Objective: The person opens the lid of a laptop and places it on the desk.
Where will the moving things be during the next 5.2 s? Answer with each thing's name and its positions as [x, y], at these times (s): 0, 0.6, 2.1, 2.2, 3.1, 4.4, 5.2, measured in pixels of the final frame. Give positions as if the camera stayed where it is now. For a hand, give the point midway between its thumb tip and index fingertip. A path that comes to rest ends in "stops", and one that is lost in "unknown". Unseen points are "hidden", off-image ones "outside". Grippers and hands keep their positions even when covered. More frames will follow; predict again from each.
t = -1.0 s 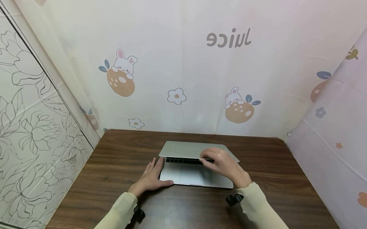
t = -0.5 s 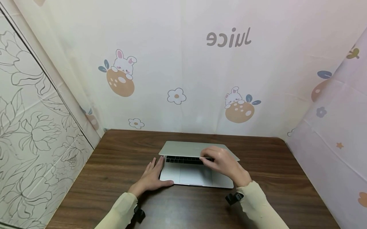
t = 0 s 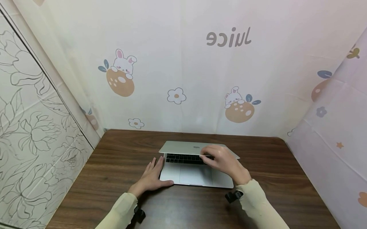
right hand: [206, 157] [207, 153] [207, 142] [208, 142] [208, 135] [207, 131] [207, 129]

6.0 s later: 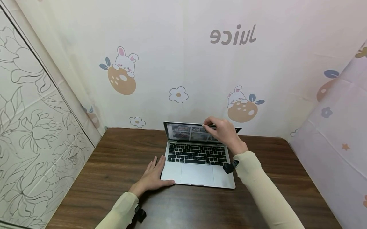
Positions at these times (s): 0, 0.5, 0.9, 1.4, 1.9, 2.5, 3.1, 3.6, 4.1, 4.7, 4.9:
right hand: [209, 126] [209, 125] [210, 123] [209, 121] [209, 120] [208, 118] [208, 116] [208, 114] stops

